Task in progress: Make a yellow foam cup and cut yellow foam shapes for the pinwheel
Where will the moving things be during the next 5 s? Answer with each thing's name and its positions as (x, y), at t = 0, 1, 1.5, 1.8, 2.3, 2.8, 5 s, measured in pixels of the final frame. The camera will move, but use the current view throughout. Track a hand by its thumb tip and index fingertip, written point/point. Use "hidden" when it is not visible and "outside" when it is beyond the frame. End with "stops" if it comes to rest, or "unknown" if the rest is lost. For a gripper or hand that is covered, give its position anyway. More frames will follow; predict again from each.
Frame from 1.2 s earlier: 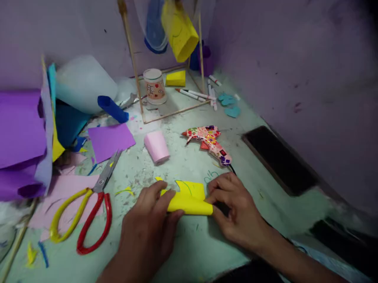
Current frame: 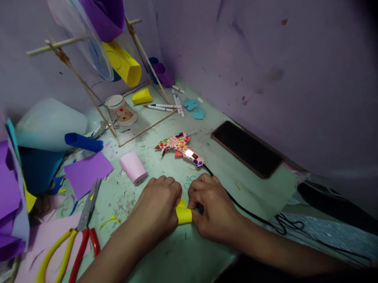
small yellow foam piece with drawn curves: (183, 213) (187, 217) (174, 235) (225, 218) (238, 276) (131, 227) (73, 223)
left hand: (174, 201)/(177, 207) (174, 221)/(190, 221) (111, 231)/(116, 229) (137, 241)/(144, 240) (163, 280)/(173, 278) (102, 272)/(93, 224) (72, 220)/(80, 209)
right hand: (195, 213)/(193, 215) (199, 211)/(192, 209) (192, 206)/(202, 216) (199, 220)/(209, 212) (197, 268)/(210, 233) (145, 205)/(152, 198) outside

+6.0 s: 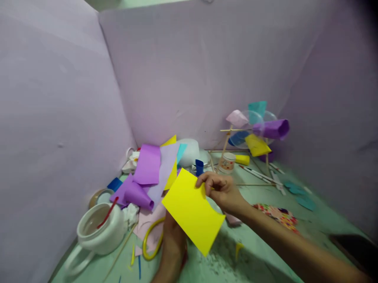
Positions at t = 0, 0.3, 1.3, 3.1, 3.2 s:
notched yellow foam offcut: (192, 210) (257, 256) (181, 190) (191, 189) (191, 189)
large yellow foam sheet: (172, 171) (172, 171) (172, 171) (168, 129) (167, 125)
left hand: (188, 211)/(183, 201) (190, 218)/(178, 200) (170, 209)/(162, 199) (178, 212)/(170, 202) (175, 211)/(169, 199)
right hand: (207, 191)/(208, 200) (265, 238)/(269, 255) (191, 185)/(186, 182) (176, 164)/(174, 153) (181, 157)/(178, 147)

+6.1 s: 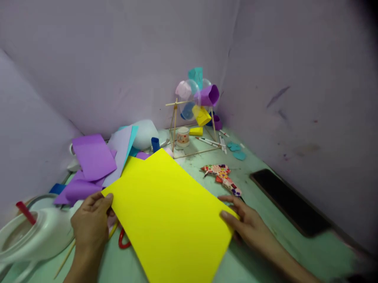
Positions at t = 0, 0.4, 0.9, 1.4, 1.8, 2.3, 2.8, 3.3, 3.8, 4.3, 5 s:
large yellow foam sheet: (170, 216) (171, 223) (175, 220) (175, 217) (173, 219) (172, 220) (174, 225) (170, 208) stops
pink foam cup: (168, 152) (168, 152) (168, 152) (168, 152) (168, 152) (168, 152) (168, 152) (163, 160) (196, 232) (196, 250) (216, 242)
left hand: (115, 194)/(110, 193) (130, 209)/(126, 198) (164, 228)/(170, 222) (144, 215)/(147, 210) (152, 222)/(155, 217) (189, 271)/(197, 244) outside/(204, 262) outside/(201, 253) (192, 282)/(193, 237) outside/(195, 233) (198, 267)/(195, 233)
right hand: (223, 211)/(217, 200) (220, 208)/(216, 200) (223, 213)/(221, 211) (221, 210)/(221, 206) (222, 210)/(218, 207) (240, 280)/(221, 266) outside/(218, 267) (163, 162)/(160, 156) (206, 241)/(197, 219) (208, 271)/(197, 242) (230, 270)/(213, 219)

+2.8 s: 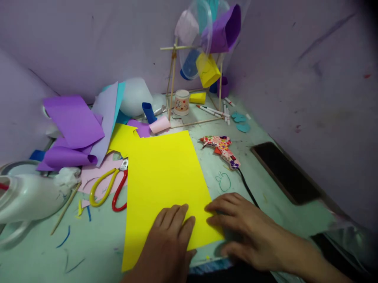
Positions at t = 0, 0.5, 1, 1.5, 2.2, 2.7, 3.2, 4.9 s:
large yellow foam sheet: (167, 191) (164, 176) stops
pink foam cup: (159, 125) (157, 127) (193, 201) (192, 215) (207, 208) (214, 209) (224, 209) (198, 217)
red and yellow handled scissors: (115, 181) (115, 181) (115, 181) (115, 181) (115, 181) (115, 181) (115, 181) (109, 186)
left hand: (189, 243)/(195, 220) (197, 248)/(193, 214) (183, 235)/(186, 201) (184, 236)/(188, 198) (189, 224)/(189, 198) (186, 216)/(196, 197) unknown
right hand: (222, 250)/(209, 226) (157, 130)/(153, 123) (199, 205)/(192, 187) (199, 229)/(191, 206) (219, 229)/(208, 186) (220, 222)/(209, 186) (218, 227)/(207, 190) (207, 225)/(196, 203)

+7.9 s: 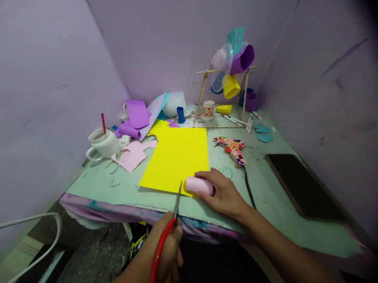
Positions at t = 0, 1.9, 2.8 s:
red and yellow handled scissors: (174, 222) (174, 217) (174, 209)
left hand: (176, 222)/(181, 221) (180, 220)/(183, 217) (178, 214)/(181, 212)

